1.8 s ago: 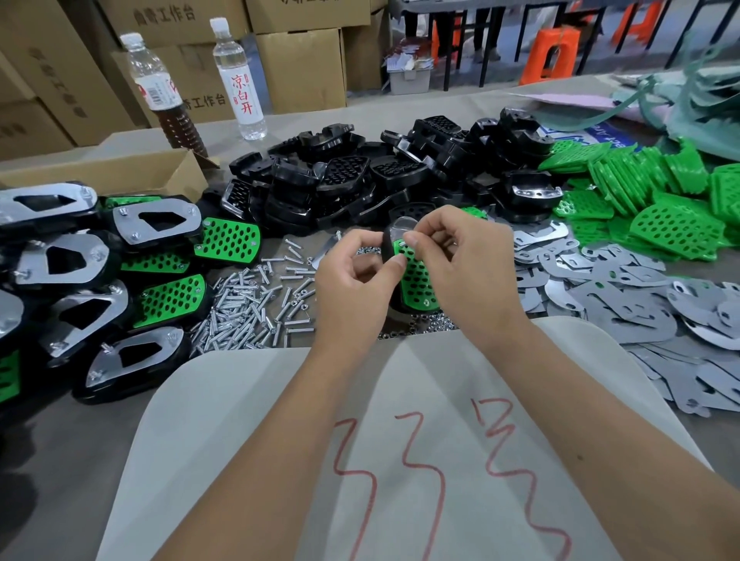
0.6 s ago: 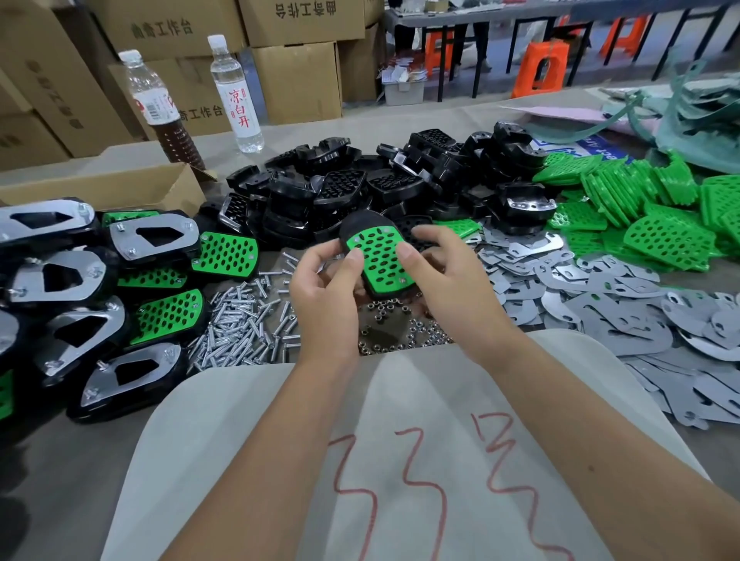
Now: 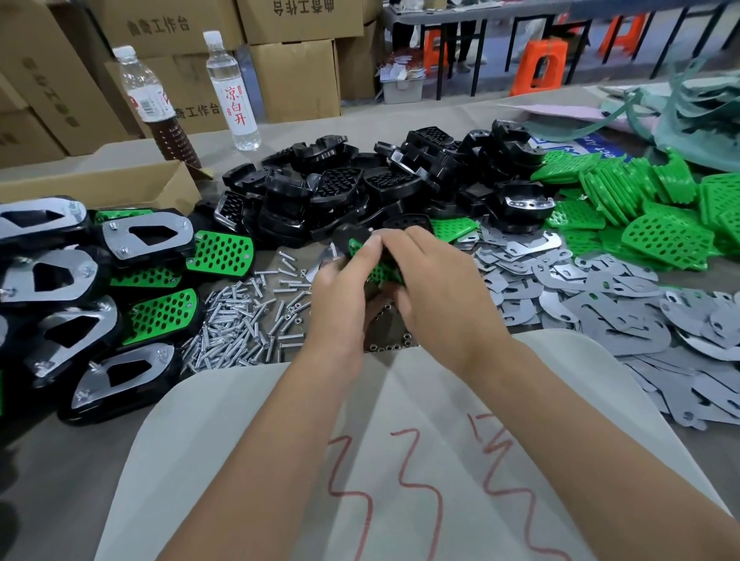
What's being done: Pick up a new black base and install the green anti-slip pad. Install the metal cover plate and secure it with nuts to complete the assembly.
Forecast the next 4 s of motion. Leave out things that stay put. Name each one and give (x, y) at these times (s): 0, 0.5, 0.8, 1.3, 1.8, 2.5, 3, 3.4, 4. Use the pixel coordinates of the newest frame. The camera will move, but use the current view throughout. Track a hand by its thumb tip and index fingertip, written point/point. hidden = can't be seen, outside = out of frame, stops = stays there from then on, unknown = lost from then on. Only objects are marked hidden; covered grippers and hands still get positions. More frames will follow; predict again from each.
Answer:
black base with green pad: (368, 254) (365, 267) (406, 266) (506, 254) (585, 275) (491, 270) (389, 269) (371, 266) (368, 266)
large L-shaped metal plate: hidden hidden hidden hidden hidden (597, 242) (425, 212) (388, 245) (383, 255)
left hand: (377, 240)/(387, 258) (366, 267)/(378, 246) (404, 264)/(415, 241) (506, 257)/(525, 236) (589, 278)/(598, 255) (493, 268)/(505, 252) (390, 269)/(399, 249) (369, 265)/(375, 252) (368, 268)/(380, 251)
right hand: (401, 285)/(378, 244) (420, 264)/(429, 237) (525, 258)/(551, 253) (560, 255)/(569, 248) (656, 315)/(658, 304) (635, 210)/(623, 209) (471, 205)/(454, 211) (405, 276)/(407, 259) (407, 273)/(412, 295)

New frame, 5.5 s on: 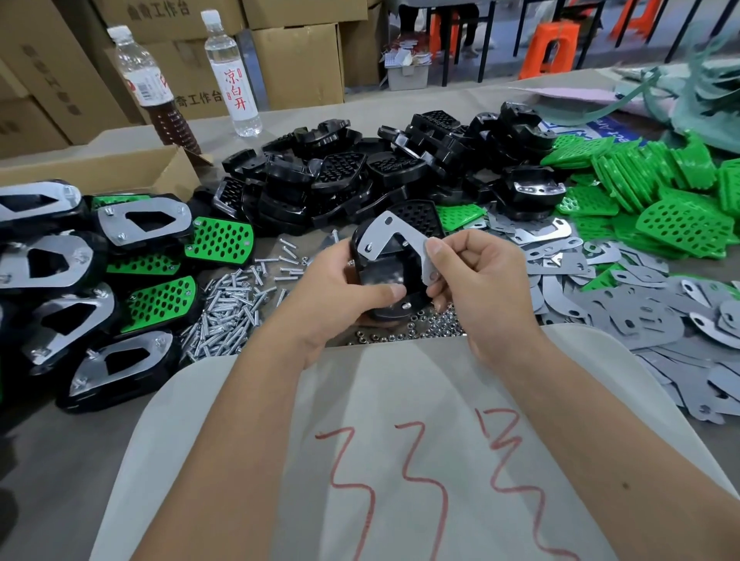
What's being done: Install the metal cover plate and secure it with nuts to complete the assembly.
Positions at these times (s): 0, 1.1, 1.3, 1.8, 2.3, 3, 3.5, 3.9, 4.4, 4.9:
black base with green pad: (391, 273) (373, 261) (369, 262) (367, 259) (366, 266) (365, 257) (359, 256) (365, 264) (363, 255) (378, 249)
large L-shaped metal plate: (405, 236) (387, 243) (383, 243) (380, 243) (375, 255) (377, 245) (373, 241) (376, 247) (374, 239) (389, 235)
left hand: (397, 296)/(390, 259) (379, 267)/(377, 248) (376, 261)/(363, 249) (376, 259)/(359, 249) (334, 233)/(353, 243) (351, 222)/(352, 232) (345, 222)/(344, 238) (344, 221)/(349, 242) (345, 220)/(347, 234) (361, 242)/(359, 241)
right hand: (431, 244)/(432, 266) (405, 261)/(419, 285) (403, 263)/(417, 287) (400, 266)/(414, 286) (400, 275)/(415, 288) (396, 269)/(417, 280) (394, 266)/(419, 258) (397, 263)/(415, 278) (396, 267)/(391, 264) (407, 268)/(401, 267)

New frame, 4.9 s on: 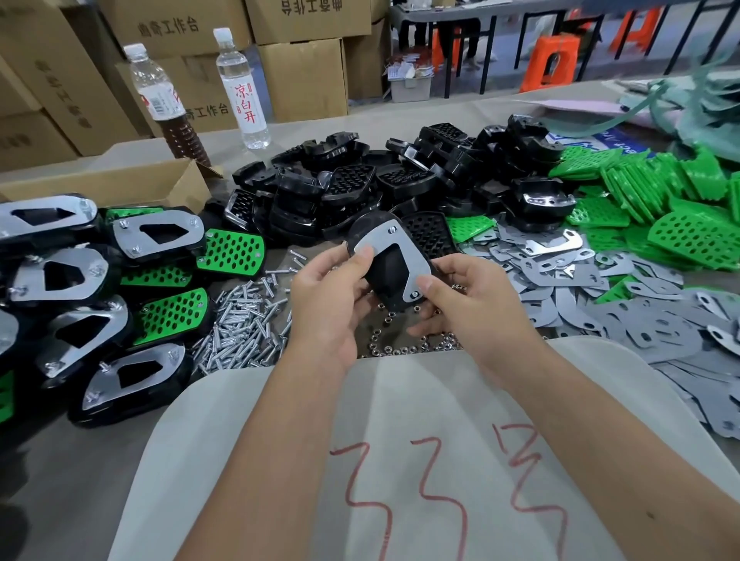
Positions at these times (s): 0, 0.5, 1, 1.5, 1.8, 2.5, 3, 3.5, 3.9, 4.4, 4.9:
black base with green pad: (390, 261) (399, 256) (396, 262) (422, 281) (418, 284) (419, 281) (394, 270) (398, 273) (405, 282) (429, 279) (586, 226)
large L-shaped metal plate: (400, 248) (409, 240) (405, 250) (435, 270) (432, 272) (434, 279) (404, 260) (408, 259) (416, 268) (441, 262) (608, 215)
left hand: (372, 254)/(370, 253) (364, 256)/(365, 250) (361, 263)/(365, 248) (392, 257)/(396, 255) (396, 250)/(393, 256) (402, 258)/(399, 258) (366, 244)/(367, 252) (364, 240)/(369, 258) (375, 247)/(379, 269) (395, 236)/(408, 262) (547, 292)/(531, 269)
right hand: (418, 280)/(413, 279) (427, 274)/(420, 277) (414, 276)/(416, 275) (420, 269)/(415, 253) (416, 272)/(417, 261) (414, 284)/(431, 275) (412, 281)/(399, 249) (417, 276)/(405, 269) (423, 257)/(419, 281) (438, 245)/(441, 276) (618, 201)/(604, 227)

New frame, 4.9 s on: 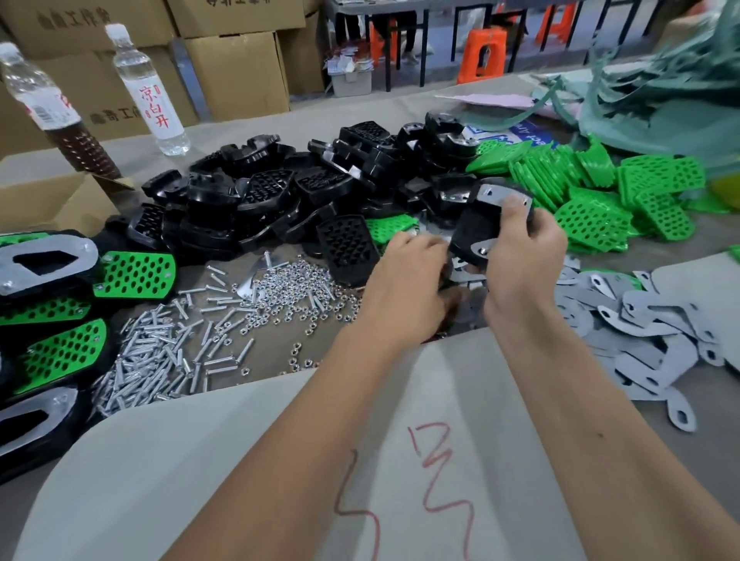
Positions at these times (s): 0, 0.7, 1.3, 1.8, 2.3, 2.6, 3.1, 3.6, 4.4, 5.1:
black base with green pad: (489, 222) (418, 227) (353, 261) (345, 270) (337, 274) (309, 262) (312, 266) (285, 264) (265, 288) (305, 314)
large L-shaped metal plate: (506, 211) (429, 218) (366, 258) (357, 268) (351, 271) (325, 257) (326, 261) (303, 257) (278, 280) (323, 310)
small curved metal plate: hidden (345, 229) (330, 268) (324, 277) (317, 281) (294, 271) (296, 271) (274, 275) (245, 295) (288, 318)
left hand: (463, 287)/(447, 266) (337, 248)/(338, 248) (324, 278)/(322, 298) (326, 281)/(311, 311) (330, 284)/(319, 271) (313, 274)/(293, 274) (309, 273)/(305, 269) (279, 268)/(280, 254) (245, 270)/(261, 267) (303, 294)/(314, 296)
right hand: (514, 196)/(503, 222) (432, 204)/(425, 221) (362, 241)/(359, 240) (355, 251)/(349, 255) (352, 251)/(337, 253) (340, 289)/(322, 267) (333, 298)/(326, 277) (338, 284)/(329, 275) (309, 323)/(318, 325) (331, 285)/(329, 289)

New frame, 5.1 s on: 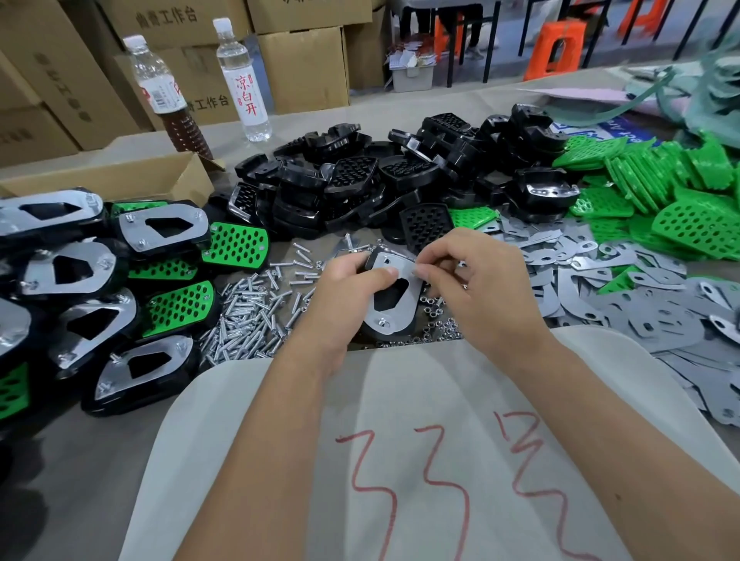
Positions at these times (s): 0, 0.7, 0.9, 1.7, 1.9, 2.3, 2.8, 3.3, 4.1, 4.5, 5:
black base with green pad: (391, 294) (394, 291) (415, 287) (403, 283) (399, 283) (409, 287) (413, 283) (351, 264) (424, 271) stops
large L-shaped metal plate: (408, 291) (412, 290) (433, 286) (419, 277) (417, 276) (424, 284) (427, 286) (371, 258) (442, 283) (445, 286) (446, 287)
small curved metal plate: (375, 296) (375, 293) (397, 291) (388, 285) (384, 285) (398, 275) (405, 267) (344, 256) (423, 278) stops
small metal nut: (414, 267) (410, 268) (424, 260) (420, 254) (416, 254) hidden hidden hidden hidden hidden hidden
left hand: (391, 274)/(400, 277) (397, 270)/(410, 271) (414, 265)/(426, 264) (397, 264)/(409, 267) (400, 264)/(410, 266) (409, 260)/(403, 276) (420, 251)/(399, 274) (352, 244)/(347, 256) (423, 266)/(426, 253) (427, 284)/(430, 259) (433, 282)/(414, 262)
right hand: (421, 267)/(420, 271) (417, 269)/(414, 264) (426, 256)/(441, 258) (449, 228)/(432, 261) (443, 229)/(416, 249) (430, 257)/(440, 267) (435, 246)/(449, 270) (416, 311)/(426, 306) (429, 248)/(430, 250) (433, 258)/(422, 251) (434, 251)/(426, 247)

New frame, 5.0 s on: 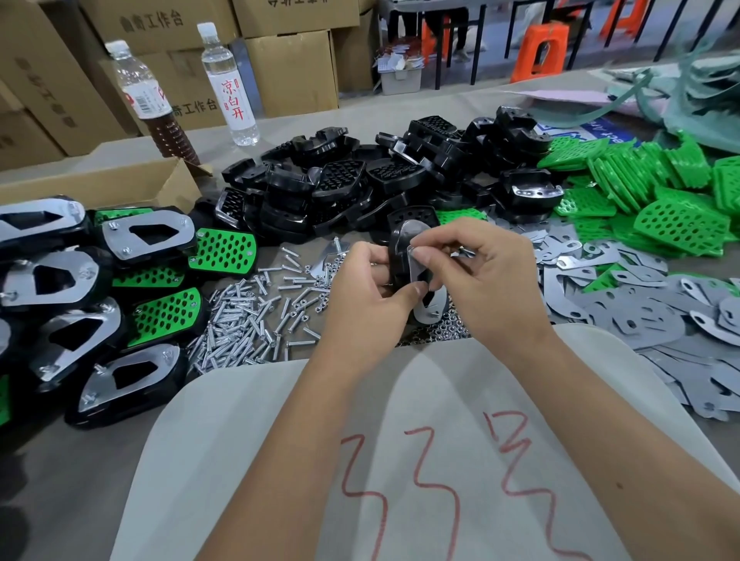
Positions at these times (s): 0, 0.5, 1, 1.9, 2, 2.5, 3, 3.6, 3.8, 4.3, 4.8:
black base with green pad: (416, 272) (408, 265) (354, 242) (398, 249) (400, 254) (420, 281) (419, 279) (419, 294) (409, 303) (405, 309) (406, 312)
large L-shaped metal plate: (434, 289) (423, 278) (369, 240) (412, 249) (414, 254) (437, 296) (439, 293) (439, 302) (431, 306) (428, 312) (428, 312)
small curved metal plate: (414, 276) (407, 265) (357, 243) (406, 254) (408, 257) (410, 286) (412, 286) (402, 301) (386, 305) (382, 316) (381, 319)
small metal nut: (412, 249) (415, 251) (373, 222) hidden hidden hidden hidden hidden hidden hidden hidden
small metal nut: hidden hidden hidden (418, 234) (413, 239) (411, 248) (413, 252) (412, 256) (410, 264) (412, 272) (410, 274)
left hand: (421, 285)/(402, 265) (414, 278)/(396, 259) (364, 258)/(340, 242) (410, 273)/(388, 251) (414, 273)/(392, 252) (411, 277)/(411, 263) (413, 280)/(410, 263) (413, 282)/(414, 268) (404, 283)/(411, 280) (404, 284)/(412, 289) (404, 286)/(412, 291)
right hand: (421, 253)/(413, 250) (422, 257)/(418, 251) (394, 316)/(400, 301) (427, 240)/(418, 223) (422, 245)/(412, 231) (421, 251)/(411, 245) (434, 248)/(417, 248) (424, 258)/(412, 252) (417, 270)/(408, 261) (413, 279)/(414, 270) (411, 282)/(413, 272)

